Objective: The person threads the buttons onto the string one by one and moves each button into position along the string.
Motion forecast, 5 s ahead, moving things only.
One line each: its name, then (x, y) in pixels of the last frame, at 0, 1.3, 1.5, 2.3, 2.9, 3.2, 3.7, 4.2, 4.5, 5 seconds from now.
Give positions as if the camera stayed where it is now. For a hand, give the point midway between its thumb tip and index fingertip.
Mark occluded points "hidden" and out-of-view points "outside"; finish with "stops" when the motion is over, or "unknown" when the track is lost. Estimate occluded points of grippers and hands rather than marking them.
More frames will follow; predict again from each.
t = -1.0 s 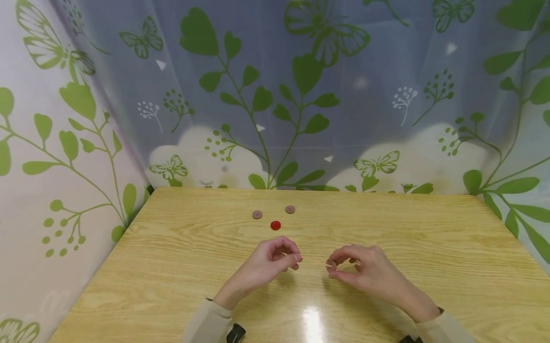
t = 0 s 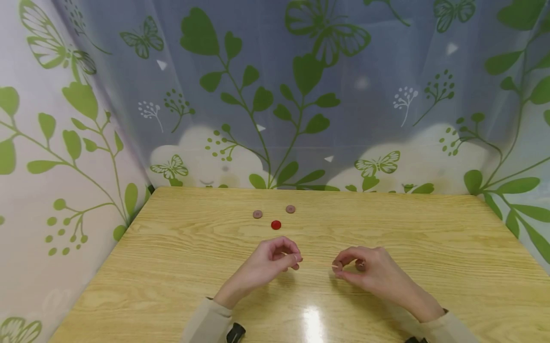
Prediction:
mauve round button: (337, 268) (346, 264) (346, 264) (349, 265) (350, 264) (346, 263) stops
right hand: (332, 265) (342, 261) (342, 261) (345, 263) (345, 262) (346, 262) (346, 254) (342, 245) (340, 243) (324, 253)

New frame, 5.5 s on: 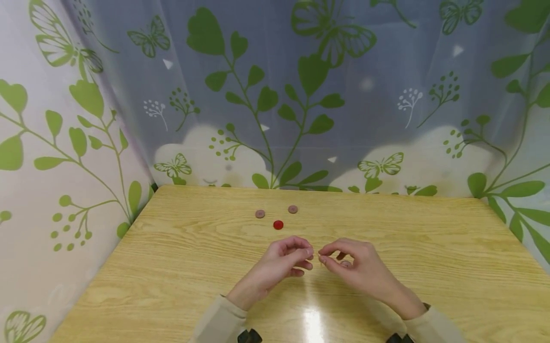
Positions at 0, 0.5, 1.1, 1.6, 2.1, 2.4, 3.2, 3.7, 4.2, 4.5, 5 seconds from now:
left hand: (310, 246) (310, 247) (309, 246) (310, 247) (309, 248) (306, 245) (289, 241) (283, 243) (280, 252) stops

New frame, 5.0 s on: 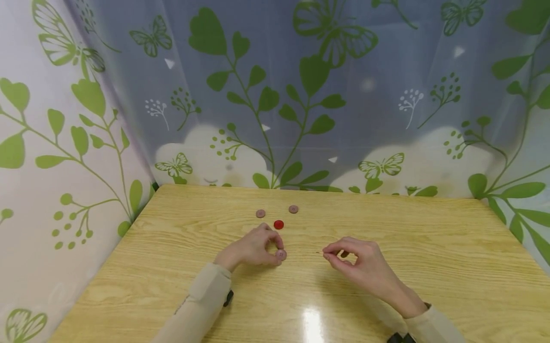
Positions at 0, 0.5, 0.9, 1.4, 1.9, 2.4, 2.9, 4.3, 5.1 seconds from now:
mauve round button: (281, 254) (278, 247) (282, 240) (288, 240) (299, 247) (306, 252) (307, 256) (306, 251) (309, 250)
left hand: (282, 251) (280, 243) (283, 238) (288, 239) (298, 245) (304, 249) stops

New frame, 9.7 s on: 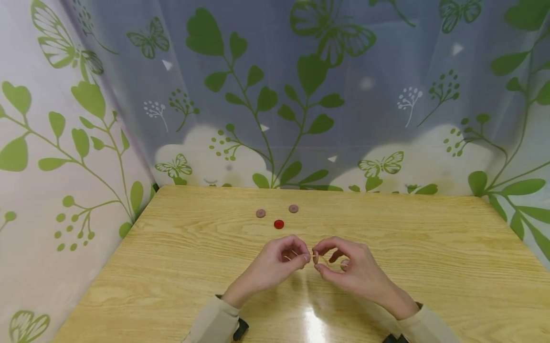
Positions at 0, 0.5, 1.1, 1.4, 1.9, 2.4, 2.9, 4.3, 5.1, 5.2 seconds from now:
mauve round button: (315, 258) (315, 260) (317, 262) (317, 262) (320, 261) (324, 262) (328, 265) (334, 266) stops
right hand: (314, 255) (314, 256) (315, 258) (316, 258) (319, 258) (323, 259) (326, 260) (332, 262) stops

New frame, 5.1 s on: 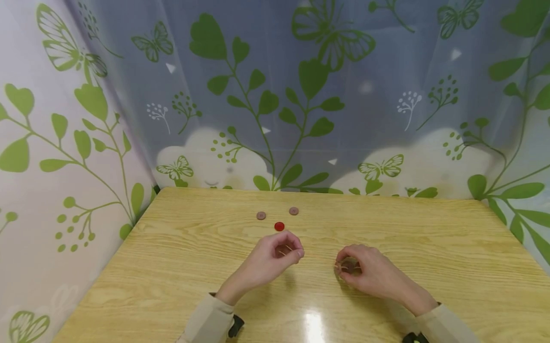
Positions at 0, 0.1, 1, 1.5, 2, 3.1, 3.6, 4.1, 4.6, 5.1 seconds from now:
right hand: (335, 265) (335, 265) (337, 263) (336, 264) (331, 261) (316, 256) (316, 254) (316, 255) (316, 256) (320, 255)

